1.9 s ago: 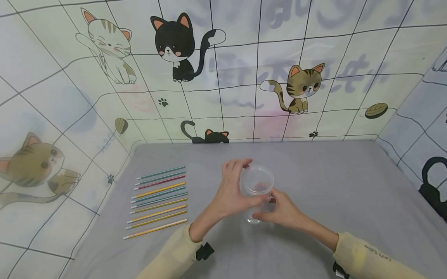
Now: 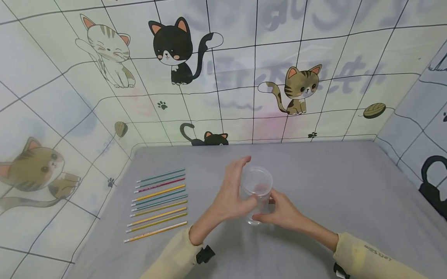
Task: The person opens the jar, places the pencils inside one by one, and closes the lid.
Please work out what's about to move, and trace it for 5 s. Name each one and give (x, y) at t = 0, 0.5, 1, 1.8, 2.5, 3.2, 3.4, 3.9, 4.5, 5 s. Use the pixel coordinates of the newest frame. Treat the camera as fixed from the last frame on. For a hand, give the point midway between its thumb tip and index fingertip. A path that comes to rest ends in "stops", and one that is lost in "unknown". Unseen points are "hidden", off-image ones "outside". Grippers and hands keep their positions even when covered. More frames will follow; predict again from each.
clear round plastic jar lid: (256, 181) (256, 182) (256, 181) (242, 199) (225, 228) (225, 245) (226, 250) (225, 254) stops
left hand: (256, 177) (260, 178) (262, 178) (250, 195) (232, 227) (233, 242) (233, 246) (232, 252) (229, 249) (197, 216)

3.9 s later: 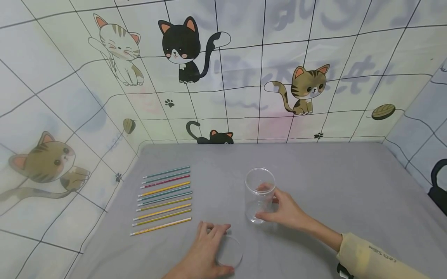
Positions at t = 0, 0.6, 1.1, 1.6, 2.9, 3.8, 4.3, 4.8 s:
left hand: (235, 249) (232, 246) (201, 213) (187, 214) (185, 223) (185, 223) (185, 224) (183, 219)

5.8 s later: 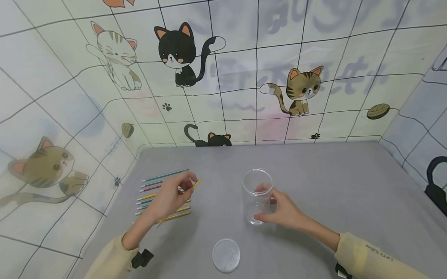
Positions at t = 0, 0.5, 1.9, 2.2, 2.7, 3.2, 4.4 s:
yellow pencil: (180, 202) (194, 188) (253, 144) (263, 141) (262, 155) (258, 169) (255, 196)
left hand: (197, 188) (210, 169) (264, 119) (272, 116) (271, 132) (267, 151) (263, 165)

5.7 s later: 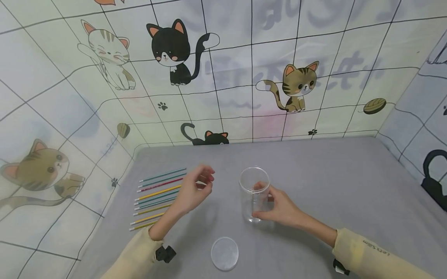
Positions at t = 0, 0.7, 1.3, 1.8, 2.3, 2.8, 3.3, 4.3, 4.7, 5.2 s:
dark yellow pencil: (159, 222) (159, 222) (159, 222) (159, 222) (159, 222) (159, 222) (159, 221) (160, 219) (162, 214) (170, 204)
left hand: (216, 179) (200, 194) (192, 201) (188, 203) (183, 205) (180, 208) (182, 213) (180, 209) (181, 203) (191, 189)

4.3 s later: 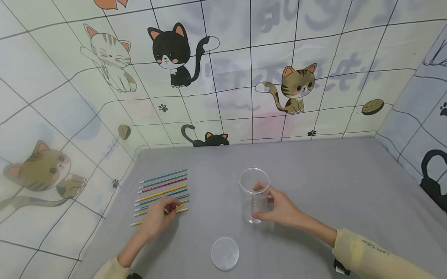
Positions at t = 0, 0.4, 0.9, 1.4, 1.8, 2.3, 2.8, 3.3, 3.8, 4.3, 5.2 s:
dark yellow pencil: (161, 219) (163, 213) (171, 204) (178, 197) (188, 187) (202, 176) (221, 165) (234, 157) (253, 152) (260, 155) (254, 184)
left hand: (180, 210) (182, 203) (191, 189) (197, 179) (207, 168) (219, 158) (236, 145) (250, 137) (271, 129) (276, 136) (266, 172)

